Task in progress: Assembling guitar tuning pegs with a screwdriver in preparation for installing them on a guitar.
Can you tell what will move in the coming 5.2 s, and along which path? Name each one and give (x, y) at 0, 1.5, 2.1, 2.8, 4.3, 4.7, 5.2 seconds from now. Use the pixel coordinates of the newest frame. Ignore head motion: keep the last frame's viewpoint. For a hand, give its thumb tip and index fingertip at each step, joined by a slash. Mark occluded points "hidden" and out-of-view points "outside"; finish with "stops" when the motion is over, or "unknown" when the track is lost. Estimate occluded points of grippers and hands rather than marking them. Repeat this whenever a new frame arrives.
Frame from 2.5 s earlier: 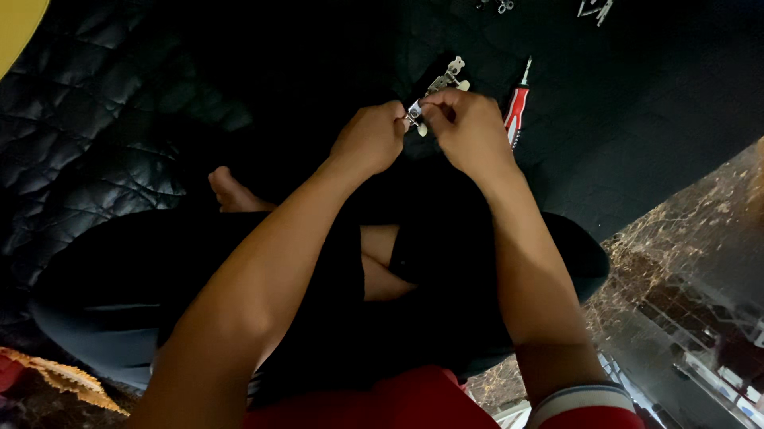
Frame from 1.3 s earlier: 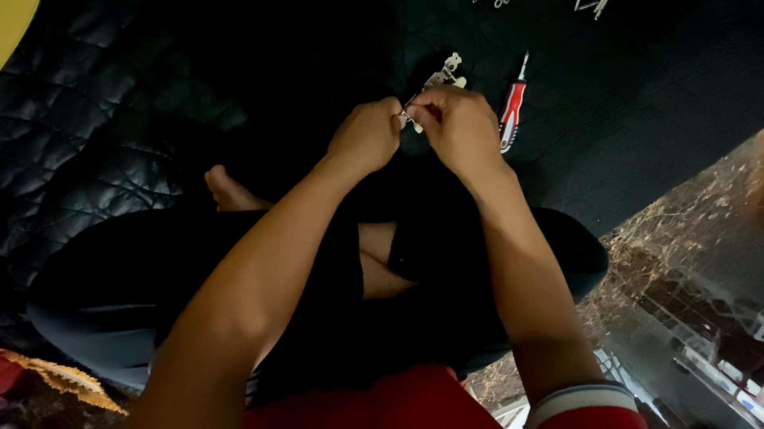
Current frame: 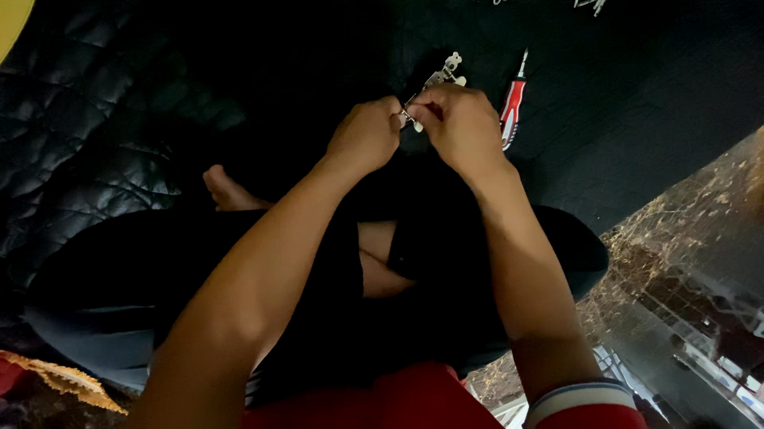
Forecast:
flag-patterned screwdriver: (514, 99) (514, 99) (522, 83) (450, 152) (431, 139) (435, 124) (427, 127)
right hand: (411, 105)/(412, 102) (409, 107)/(408, 103) (515, 102)/(525, 84) (452, 164)/(455, 147) (437, 160)/(436, 141) (452, 152)/(451, 125) (438, 154)/(443, 126)

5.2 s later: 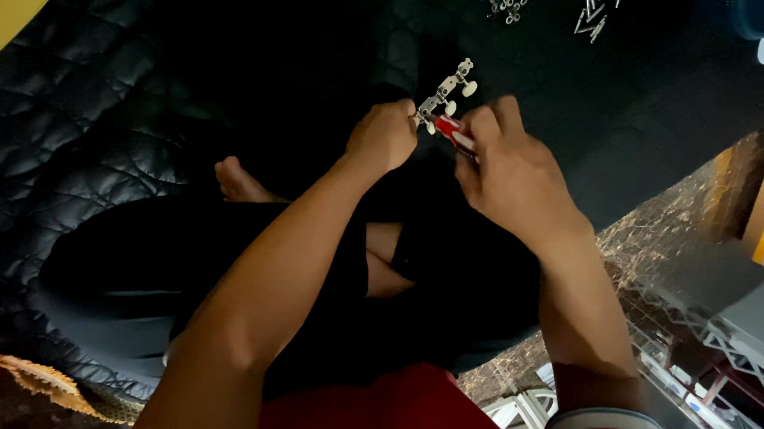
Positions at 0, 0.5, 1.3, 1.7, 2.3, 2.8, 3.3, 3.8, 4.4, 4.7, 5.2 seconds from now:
flag-patterned screwdriver: (454, 132) (453, 119) (457, 120) (454, 118) (463, 115) (460, 113) (458, 115) (459, 115) (458, 117) (457, 118) (449, 116)
right hand: (459, 158)/(466, 132) (451, 127)/(471, 118) (459, 142)/(469, 103) (459, 133)/(460, 110) (481, 133)/(480, 92) (469, 108)/(489, 104) (468, 126)/(472, 102) (471, 114)/(480, 92) (472, 114)/(481, 103) (463, 117)/(484, 109) (465, 130)/(465, 120)

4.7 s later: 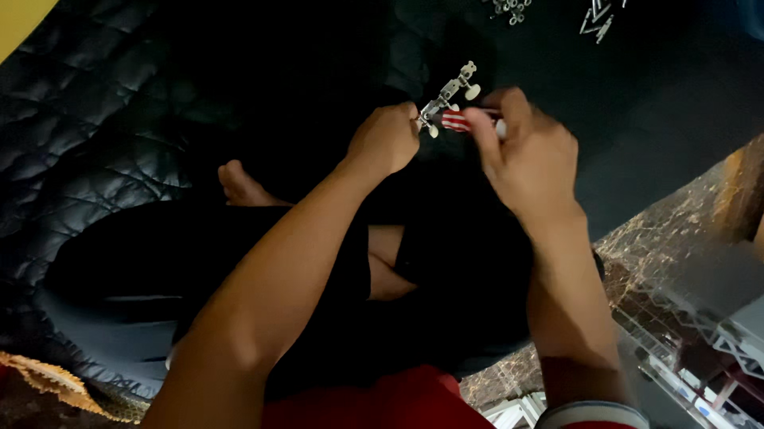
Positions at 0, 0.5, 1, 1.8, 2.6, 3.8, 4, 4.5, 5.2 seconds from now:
metal tuner strip with three white pegs: (446, 94) (446, 93) (443, 96) (446, 96) (445, 97) (447, 104) (447, 101) (448, 104) (449, 116)
flag-patterned screwdriver: (461, 120) (452, 119) (460, 125) (455, 122) (457, 133) (458, 140) (448, 129) (446, 133) (447, 136)
right hand: (467, 119)/(488, 110) (468, 133)/(469, 122) (461, 134)/(475, 108) (463, 132)/(477, 112) (463, 152)/(472, 130) (458, 155)/(472, 144) (460, 158)/(463, 148) (458, 156)/(460, 155) (448, 157)/(461, 142)

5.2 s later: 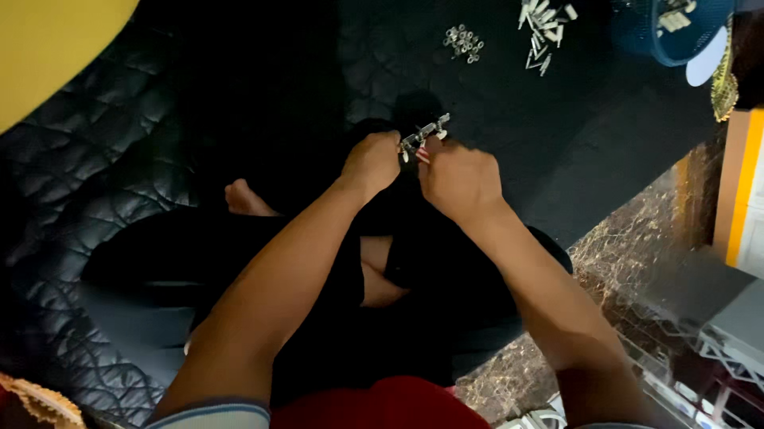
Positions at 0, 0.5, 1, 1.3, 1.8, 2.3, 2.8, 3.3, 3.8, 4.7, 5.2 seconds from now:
metal tuner strip with three white pegs: (423, 133) (425, 133) (424, 129) (425, 129) (458, 92) (473, 84) outside outside outside hidden hidden
flag-patterned screwdriver: (424, 155) (471, 185) stops
metal tuner plate with one white peg: hidden hidden hidden hidden hidden hidden hidden hidden outside (491, 131) (476, 117)
left hand: (398, 146)/(400, 155) (401, 154)/(395, 159) (398, 144)/(393, 154) (398, 144)/(394, 155) (428, 122)/(427, 129) (446, 132)/(437, 137) (413, 158)/(403, 142) (407, 156)/(406, 144) (409, 134)/(404, 107) (458, 132)/(466, 126) (445, 120)/(455, 89)
right hand: (424, 167)/(434, 154) (378, 239)/(386, 200) outside outside (451, 144)/(457, 144) (460, 117)/(468, 114) outside outside outside (489, 136)/(482, 108) (477, 141)/(473, 123)

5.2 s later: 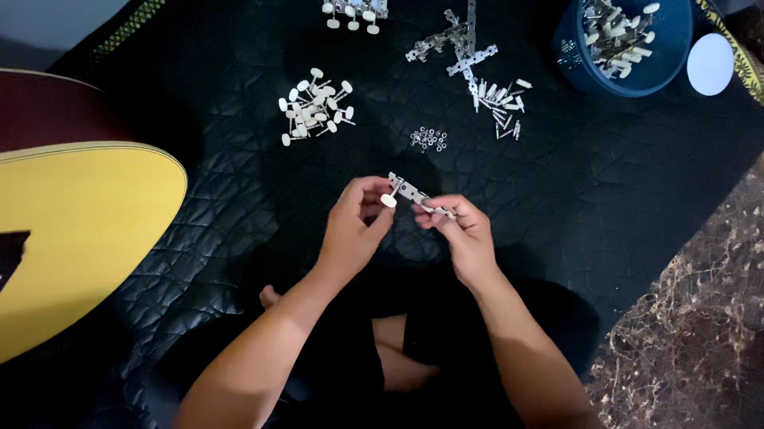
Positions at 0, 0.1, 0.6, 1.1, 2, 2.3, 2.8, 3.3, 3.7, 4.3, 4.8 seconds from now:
metal tuner plate with one white peg: (420, 199) (420, 198) (390, 205) (351, 183) (378, 181) (412, 197) (393, 211) (425, 226) (415, 211) (423, 222) (421, 227)
white-knobbed tuning peg: hidden hidden hidden hidden (425, 203) (430, 233) (428, 214) (462, 201) (459, 211) (423, 232) (425, 235)
left hand: (391, 209)/(391, 185) (396, 210)/(393, 181) (392, 207)/(397, 196) (351, 188)/(361, 180) (368, 196)/(384, 187) (397, 216)/(412, 208) (402, 220)/(398, 215) (415, 240)/(411, 195) (407, 224)/(417, 234) (419, 241)/(416, 229) (421, 245)/(414, 229)
right hand: (431, 216)/(425, 203) (431, 216)/(425, 202) (401, 227)/(405, 208) (348, 182)/(338, 153) (426, 210)/(422, 196) (424, 244)/(435, 229) (429, 219)/(429, 214) (464, 208)/(464, 198) (459, 217)/(460, 207) (430, 242)/(433, 225) (435, 240)/(436, 227)

